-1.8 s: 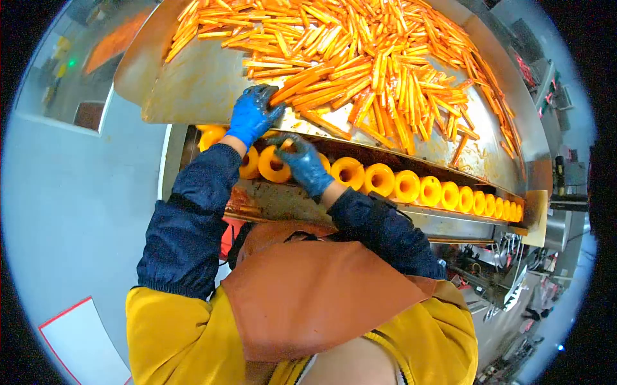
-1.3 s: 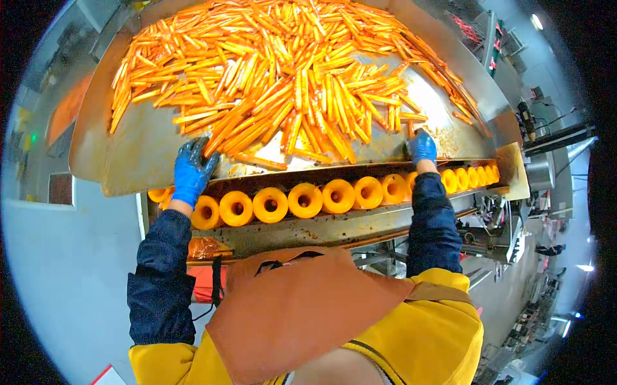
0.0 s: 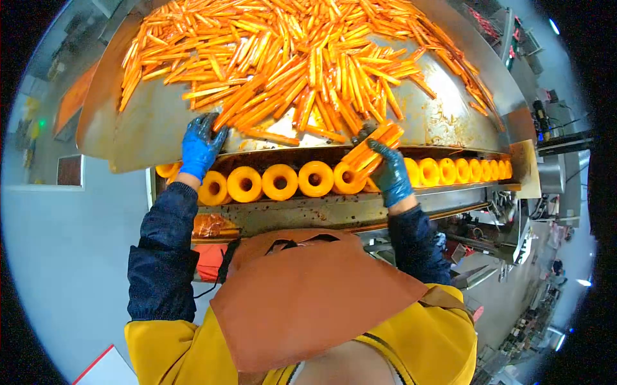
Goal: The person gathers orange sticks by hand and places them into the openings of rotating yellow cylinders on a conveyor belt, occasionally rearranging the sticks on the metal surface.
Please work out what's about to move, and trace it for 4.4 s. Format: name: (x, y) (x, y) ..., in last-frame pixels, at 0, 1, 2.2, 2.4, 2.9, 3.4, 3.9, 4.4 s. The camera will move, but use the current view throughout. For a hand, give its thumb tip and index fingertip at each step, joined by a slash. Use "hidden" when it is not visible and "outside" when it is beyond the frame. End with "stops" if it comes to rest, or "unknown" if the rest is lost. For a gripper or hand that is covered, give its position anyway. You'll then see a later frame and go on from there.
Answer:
bunch of orange sticks: (372, 149) (339, 182) (257, 185) (215, 185) hidden hidden hidden hidden
bunch of orange sticks: (255, 114) (255, 114) (255, 114) (255, 114) (260, 107) (251, 104) (195, 154) (185, 174)
bunch of orange sticks: hidden (341, 125) (341, 125) (341, 125) (345, 110) (337, 107) (313, 147) (259, 180)
left hand: (224, 129)/(215, 115) (226, 129)/(218, 112) (271, 201)/(268, 179) (245, 193)/(238, 180) (251, 122)/(248, 105) (265, 105)/(257, 93) (191, 146)/(194, 139) (190, 176)/(185, 168)
right hand: (373, 142)/(367, 126) (336, 173)/(333, 167) (260, 176)/(258, 157) (294, 148)/(294, 135) (339, 112)/(347, 104) (343, 120)/(349, 106) (308, 152)/(309, 144) (256, 184)/(258, 163)

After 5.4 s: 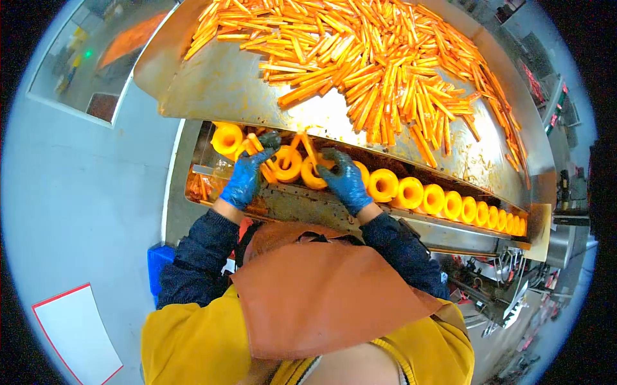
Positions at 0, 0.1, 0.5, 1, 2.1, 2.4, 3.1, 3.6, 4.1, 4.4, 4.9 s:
bunch of orange sticks: (258, 156) (248, 149) (221, 144) hidden hidden hidden hidden hidden hidden hidden hidden
bunch of orange sticks: (312, 154) (321, 160) (341, 168) hidden hidden hidden hidden hidden hidden hidden hidden
bunch of orange sticks: (307, 90) (307, 90) (307, 90) (307, 90) (299, 93) (295, 97) (273, 98) (265, 155) (232, 154) (241, 150) (239, 150)
bunch of orange sticks: hidden hidden hidden (427, 117) (426, 109) (458, 118) (341, 155) (360, 173) (309, 157) (328, 167) (343, 171)
left hand: (268, 151)/(275, 143) (261, 147)/(268, 137) (234, 135)/(230, 123) (272, 127)/(260, 105) (317, 77)/(305, 61) (308, 82)/(282, 63) (286, 91)/(285, 86) (276, 147)/(276, 140) (231, 141)/(230, 131) (242, 140)/(241, 131) (241, 145)/(243, 134)
right hand: (319, 168)/(326, 153) (326, 169)/(334, 154) (339, 173)/(343, 161) (423, 148)/(428, 139) (423, 119)/(432, 110) (448, 115)/(445, 117) (326, 159)/(327, 154) (347, 169)/(350, 170) (298, 157)/(304, 158) (319, 158)/(322, 158) (335, 160)/(334, 157)

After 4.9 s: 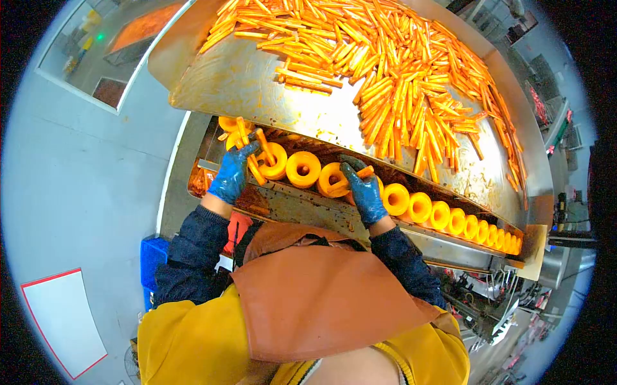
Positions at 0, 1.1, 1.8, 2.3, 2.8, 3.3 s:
bunch of orange sticks: (249, 148) (229, 138) hidden hidden hidden hidden
bunch of orange sticks: (308, 78) (308, 78) (308, 78) (333, 91) (237, 111) (217, 139)
left hand: (253, 144)/(255, 133) (243, 138)/(240, 132) (267, 96)/(266, 81) (326, 96)/(328, 83) (241, 99)/(243, 92) (218, 128)/(218, 122)
right hand: (345, 167)/(343, 164) (338, 172)/(339, 159) (377, 177)/(372, 170) (379, 195)/(375, 184) (368, 188)/(363, 182) (354, 196)/(350, 189)

